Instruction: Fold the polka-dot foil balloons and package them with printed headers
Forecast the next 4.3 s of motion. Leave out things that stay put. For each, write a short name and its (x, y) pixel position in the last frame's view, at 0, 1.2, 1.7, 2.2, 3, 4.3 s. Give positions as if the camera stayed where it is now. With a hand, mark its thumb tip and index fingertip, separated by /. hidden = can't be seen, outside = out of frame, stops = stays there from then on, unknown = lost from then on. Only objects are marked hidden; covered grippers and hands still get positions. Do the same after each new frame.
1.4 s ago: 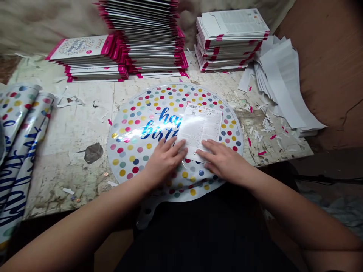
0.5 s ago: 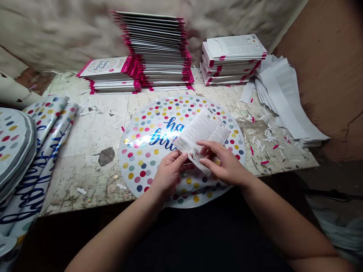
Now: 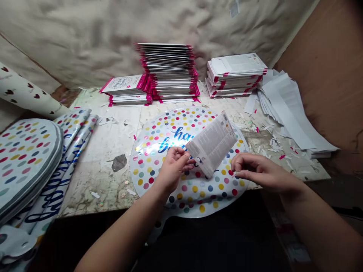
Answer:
white and pink printed balloon packet: (212, 144) (142, 113) (128, 80) (125, 83) stops
polka-dot happy birthday foil balloon: (187, 157) (187, 157) (187, 157) (192, 154) (201, 148) (197, 150)
left hand: (192, 154)/(185, 153) (127, 128)/(130, 124) (127, 94)/(125, 76) (153, 136)/(142, 129) (193, 211)/(194, 212) (162, 182)/(172, 174)
right hand: (237, 175)/(239, 176) (181, 102)/(181, 91) unknown

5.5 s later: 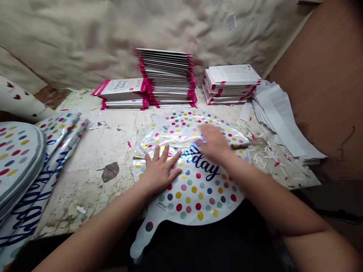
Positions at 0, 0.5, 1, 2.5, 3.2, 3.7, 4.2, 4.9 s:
polka-dot happy birthday foil balloon: (192, 168) (191, 168) (182, 153) (200, 167) (194, 178) (193, 180) (194, 166) (198, 175)
left hand: (181, 168)/(180, 152) (199, 166)/(189, 148) (192, 190)/(193, 176) (165, 131)/(163, 130) (204, 159)/(209, 146) (194, 150)/(191, 148) (202, 154)/(200, 145) (214, 156)/(217, 145)
right hand: (197, 142)/(200, 130) (245, 151)/(240, 141) (155, 155)/(144, 150) (224, 188)/(213, 185) (224, 192)/(215, 190) (227, 168)/(221, 150) (219, 143)/(217, 145) (234, 177)/(224, 167)

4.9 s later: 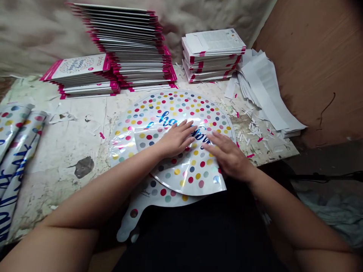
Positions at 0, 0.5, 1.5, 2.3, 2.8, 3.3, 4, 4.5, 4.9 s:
polka-dot happy birthday foil balloon: (184, 160) (177, 141) (174, 143) (173, 151) (169, 151) (174, 155) (178, 156) (178, 155) (175, 148)
left hand: (194, 139)/(198, 128) (189, 195)/(190, 178) (180, 194)/(185, 179) (175, 171)/(175, 167) (144, 115)/(137, 122) (180, 117)/(178, 113) (173, 147)/(163, 120) (172, 132)/(162, 114) unknown
right hand: (213, 158)/(202, 149) (201, 154)/(192, 144) (189, 159)/(177, 156) (195, 168)/(184, 166) (195, 167)/(183, 166) (197, 166)/(186, 165) (202, 132)/(193, 122) (198, 126)/(203, 130) (192, 151)/(194, 152)

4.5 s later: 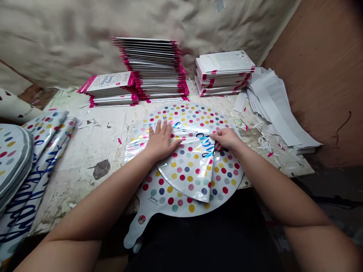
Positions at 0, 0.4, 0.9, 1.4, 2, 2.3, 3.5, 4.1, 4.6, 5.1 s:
polka-dot happy birthday foil balloon: (187, 163) (186, 157) (186, 158) (184, 159) (187, 159) (182, 149) (185, 148) (198, 169) (194, 149) (187, 148)
right hand: (208, 136)/(212, 140) (202, 161)/(204, 162) (212, 165)/(209, 152) (215, 171)/(207, 169) (214, 176)/(205, 179) (209, 146)/(210, 154) (205, 179)/(187, 174) (210, 175)/(201, 174) (203, 143)/(206, 152) (192, 154)/(193, 139)

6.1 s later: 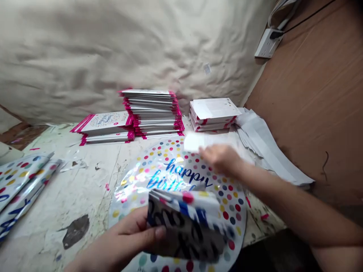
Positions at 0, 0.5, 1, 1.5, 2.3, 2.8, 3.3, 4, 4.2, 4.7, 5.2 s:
polka-dot happy birthday foil balloon: (187, 225) (212, 189) (208, 167) (197, 178) (200, 188) (200, 197) (202, 211) hidden hidden hidden hidden
white and pink printed card sleeve: (216, 145) (221, 220) (193, 247) (193, 254) (201, 271) outside (207, 203) (197, 242) (203, 259) (203, 258) (205, 255)
left hand: (166, 231)/(171, 234) (199, 192)/(200, 177) (193, 266)/outside (195, 206)/(187, 206) (203, 227)/(200, 222) (204, 233)/(201, 226) (197, 239)/(165, 194) (179, 220)/(181, 217) (177, 219)/(176, 233) (180, 223)/(181, 238) (183, 226)/(183, 237)
right hand: (204, 157)/(199, 154) (220, 190)/(223, 188) (218, 171)/(218, 171) (206, 178)/(208, 179) (198, 178)/(202, 180) (203, 211)/(195, 207) (220, 215)/(216, 191) (211, 185)/(208, 196) (198, 198)/(194, 198) (190, 216)/(186, 217) (197, 215)/(194, 217)

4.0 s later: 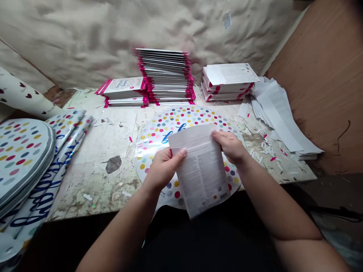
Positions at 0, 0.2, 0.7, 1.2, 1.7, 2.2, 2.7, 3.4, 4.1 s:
white and pink printed card sleeve: (200, 171) (204, 185) (204, 184) (206, 182) (209, 190) (212, 194) (196, 167) (183, 157) (191, 160)
left hand: (187, 154)/(189, 154) (185, 160)/(184, 169) (187, 162)/(187, 173) (190, 163)/(189, 171) (190, 165)/(192, 176) (194, 167)/(192, 181) (186, 173)/(188, 182) (187, 188)/(194, 191) (189, 199)/(191, 181)
right hand: (215, 135)/(211, 146) (202, 148)/(199, 149) (195, 160)/(192, 162) (201, 158)/(198, 161) (200, 166)/(199, 169) (197, 169)/(197, 174) (214, 169)/(207, 167) (248, 170)/(256, 177) (203, 196)/(198, 180)

